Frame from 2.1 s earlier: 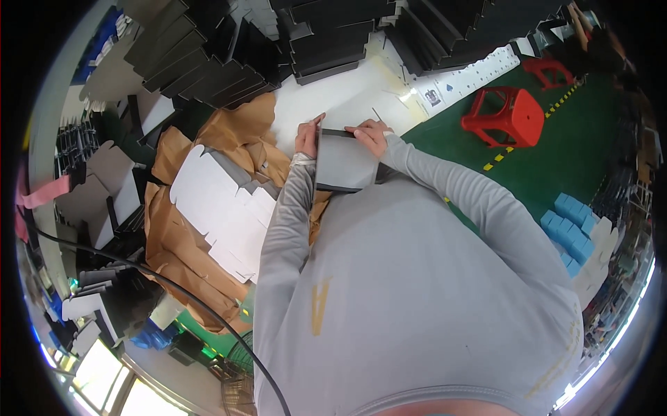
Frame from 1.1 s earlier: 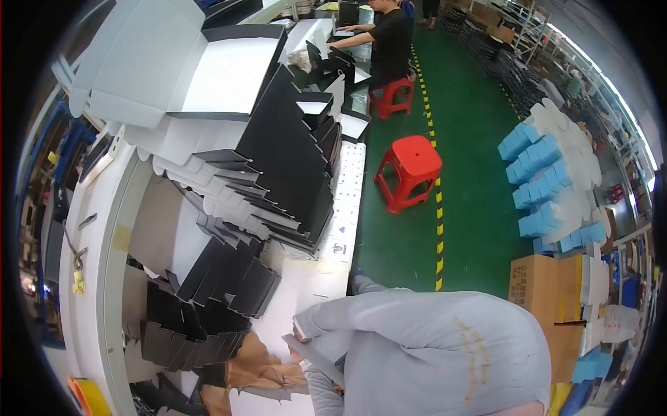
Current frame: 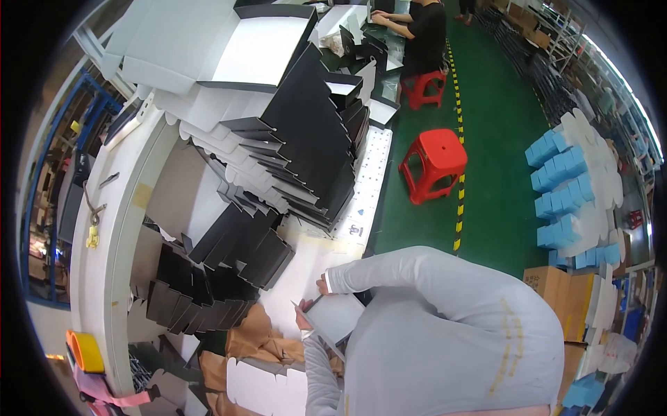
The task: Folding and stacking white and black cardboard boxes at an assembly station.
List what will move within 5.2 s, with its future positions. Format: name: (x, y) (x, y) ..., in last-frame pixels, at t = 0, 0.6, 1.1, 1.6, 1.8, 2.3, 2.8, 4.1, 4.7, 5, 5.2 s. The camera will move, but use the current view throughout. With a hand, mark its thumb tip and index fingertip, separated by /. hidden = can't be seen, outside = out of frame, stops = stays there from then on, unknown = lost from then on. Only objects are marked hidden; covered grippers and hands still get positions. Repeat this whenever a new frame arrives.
black and white cardboard box: (333, 317) (347, 306) (430, 184) (371, 6) hidden hidden hidden hidden hidden hidden hidden
black and white cardboard box: (268, 389) (268, 389) (268, 389) (268, 389) (268, 389) (271, 395) (279, 392) (320, 306) (322, 300) (316, 304) (321, 308)
left hand: (294, 307)/(304, 300) (311, 286)/(322, 283) (326, 261)/(324, 253) (301, 327)/(288, 319) (282, 361)/(259, 380) (300, 370)/(281, 383) (323, 380)/(315, 381) (354, 305)/(332, 294) (329, 311)/(307, 318) (320, 315)/(299, 314) (321, 321)/(301, 313)
right hand: (331, 292)/(329, 288) (339, 288)/(328, 279) (450, 195)/(454, 196) (417, 96)/(416, 102) (406, 107)/(408, 109) (364, 305)/(363, 304) (326, 365)/(327, 360) (367, 290)/(348, 277) (373, 284)/(363, 271) (369, 280)/(350, 278) (358, 273)/(350, 277)

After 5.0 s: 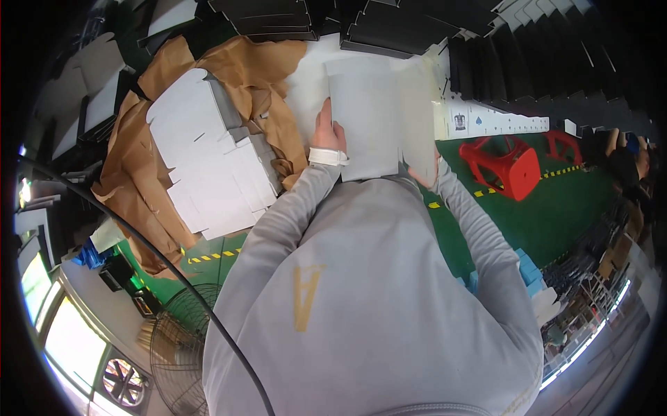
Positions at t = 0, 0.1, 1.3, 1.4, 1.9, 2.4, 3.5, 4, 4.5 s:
black and white cardboard box: (369, 120) (364, 126) (368, 134) (367, 134) (371, 139) (373, 139) (378, 144) (361, 141) (342, 119)
left hand: (340, 124)/(328, 100) (330, 127)/(326, 100) (341, 101)/(342, 71) (339, 102)/(340, 73) (337, 99)/(329, 99) (339, 103)/(331, 108) (354, 105)/(356, 100) (327, 103)/(325, 103) (309, 100)/(302, 88)
right hand: (412, 159)/(405, 136) (413, 141)/(403, 134) (391, 92)/(392, 100) (389, 90)/(389, 94) (396, 72)/(374, 81) (418, 61)/(405, 89) (383, 72)/(384, 92) (359, 72)/(353, 84) (414, 92)/(406, 92)

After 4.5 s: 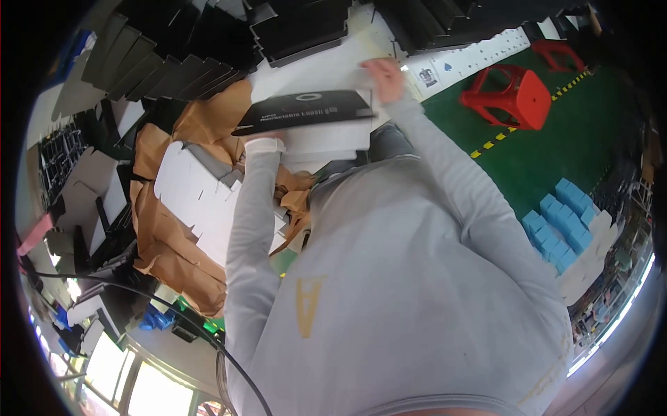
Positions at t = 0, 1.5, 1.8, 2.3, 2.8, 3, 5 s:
black and white cardboard box: (313, 125) (354, 133) (354, 136) (353, 141) (354, 140) (352, 138) (551, 66)
left hand: (285, 117)/(275, 108) (310, 105)/(328, 113) (312, 107)/(326, 115) (308, 102)/(318, 98) (321, 108)/(323, 112) (321, 106)/(327, 109) (340, 108)/(343, 101)
right hand: (372, 70)/(367, 72) (383, 118)/(378, 108) (375, 110)/(371, 93) (363, 119)/(350, 102) (354, 116)/(344, 108) (362, 113)/(352, 106) (550, 91)/(543, 97)

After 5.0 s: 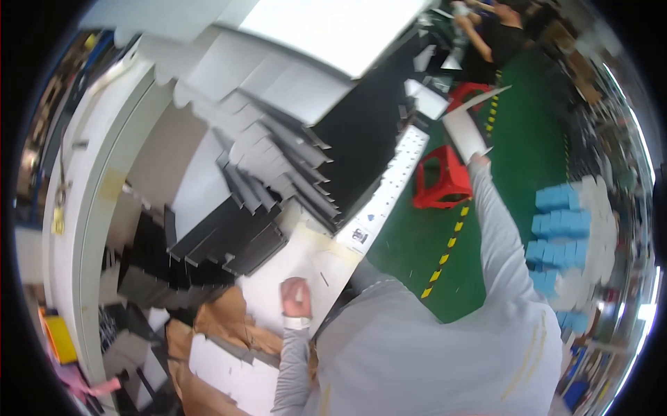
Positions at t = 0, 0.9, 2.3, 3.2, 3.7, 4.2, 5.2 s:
black and white cardboard box: (235, 374) (227, 371) (278, 314) (306, 295) (308, 297) (313, 297) (316, 301)
left hand: (304, 288)/(304, 282) (255, 348)/(229, 352) (302, 310)/(286, 296) (316, 301)/(288, 293) (293, 296)/(270, 291) (294, 285)/(287, 277) (295, 283)/(290, 279)
right hand: (476, 152)/(474, 161) (398, 251)/(395, 251) (325, 307)/(326, 302) (354, 290)/(345, 270) (332, 263)/(325, 252) (314, 255)/(310, 248) (314, 241)/(313, 235)

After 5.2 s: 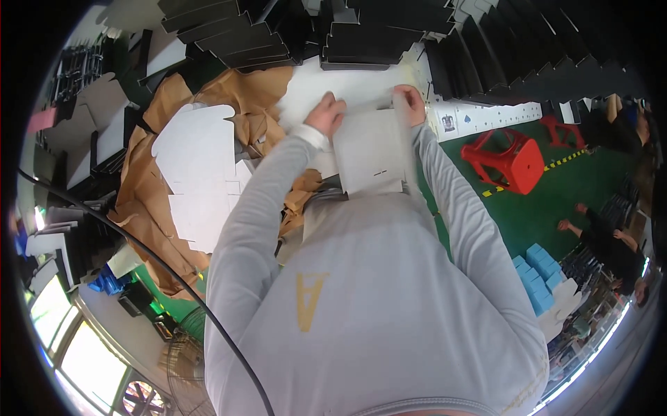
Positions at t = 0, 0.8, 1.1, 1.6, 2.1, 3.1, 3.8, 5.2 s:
black and white cardboard box: (370, 149) (373, 154) (369, 155) (366, 156) (369, 157) (346, 137) (354, 154) (354, 166)
left hand: (343, 119)/(342, 113) (366, 118)/(365, 118) (357, 118)/(356, 116) (342, 121)/(341, 119) (358, 114)/(356, 116) (287, 103)/(291, 98) (325, 120)/(332, 127) (327, 126)/(330, 128)
right hand: (395, 93)/(397, 88) (384, 90)/(377, 101) (390, 89)/(383, 106) (390, 89)/(383, 107) (380, 89)/(374, 94) (381, 134)/(385, 126) (382, 134)/(387, 100) (355, 139)/(352, 131)

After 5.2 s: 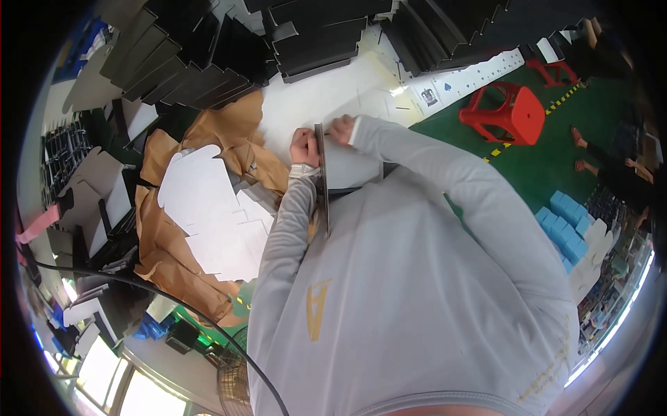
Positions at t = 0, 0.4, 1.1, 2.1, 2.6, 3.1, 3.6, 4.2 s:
black and white cardboard box: (349, 164) (352, 158) (517, 132) hidden hidden hidden hidden hidden
black and white cardboard box: (211, 212) (211, 212) (211, 212) (193, 195) (327, 141) (308, 145) (325, 141) (346, 139)
left hand: (312, 133)/(315, 134) (314, 136)/(319, 131) (335, 120)/(333, 105) (251, 222)/(236, 216) (329, 159)/(313, 139) (337, 155)/(319, 135) (325, 156)/(295, 150) (319, 130)/(314, 126)
right hand: (343, 137)/(338, 130) (374, 133)/(369, 127) (508, 143)/(503, 145) (381, 171)/(369, 151) (381, 140)/(378, 131) (362, 161)/(359, 133) (379, 155)/(370, 126) (355, 89)/(353, 84)

